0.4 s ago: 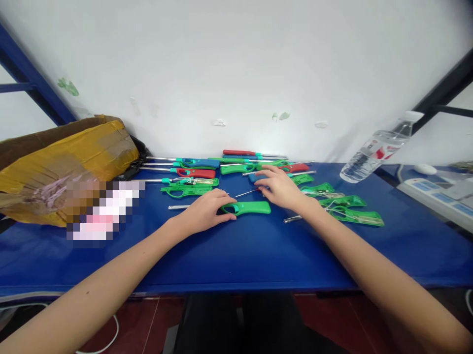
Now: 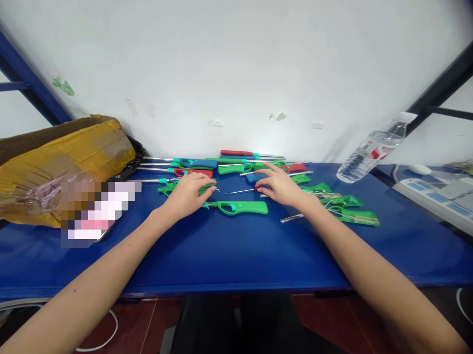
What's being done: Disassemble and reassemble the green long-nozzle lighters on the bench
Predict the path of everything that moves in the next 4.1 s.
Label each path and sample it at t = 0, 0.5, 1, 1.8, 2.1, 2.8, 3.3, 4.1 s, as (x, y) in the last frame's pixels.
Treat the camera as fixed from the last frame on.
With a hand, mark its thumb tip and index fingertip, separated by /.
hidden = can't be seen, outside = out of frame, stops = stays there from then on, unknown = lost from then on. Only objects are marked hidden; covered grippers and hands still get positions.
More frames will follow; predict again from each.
small red-handled screwdriver: (255, 190) (269, 196) (269, 196) (256, 204) (254, 207) (252, 207) (255, 210) (256, 206)
left hand: (216, 189)/(217, 185) (224, 194)/(223, 194) (221, 195)/(220, 198) (221, 191)/(221, 190) (221, 193)/(219, 194) (218, 182)/(217, 186) (217, 187)/(217, 192) (243, 192)/(239, 200)
right hand: (260, 188)/(256, 190) (261, 175)/(258, 174) (265, 174)/(260, 173) (251, 213)/(248, 205) (249, 215)/(246, 206) (252, 210)/(253, 211) (249, 225)/(248, 210) (239, 196)/(236, 192)

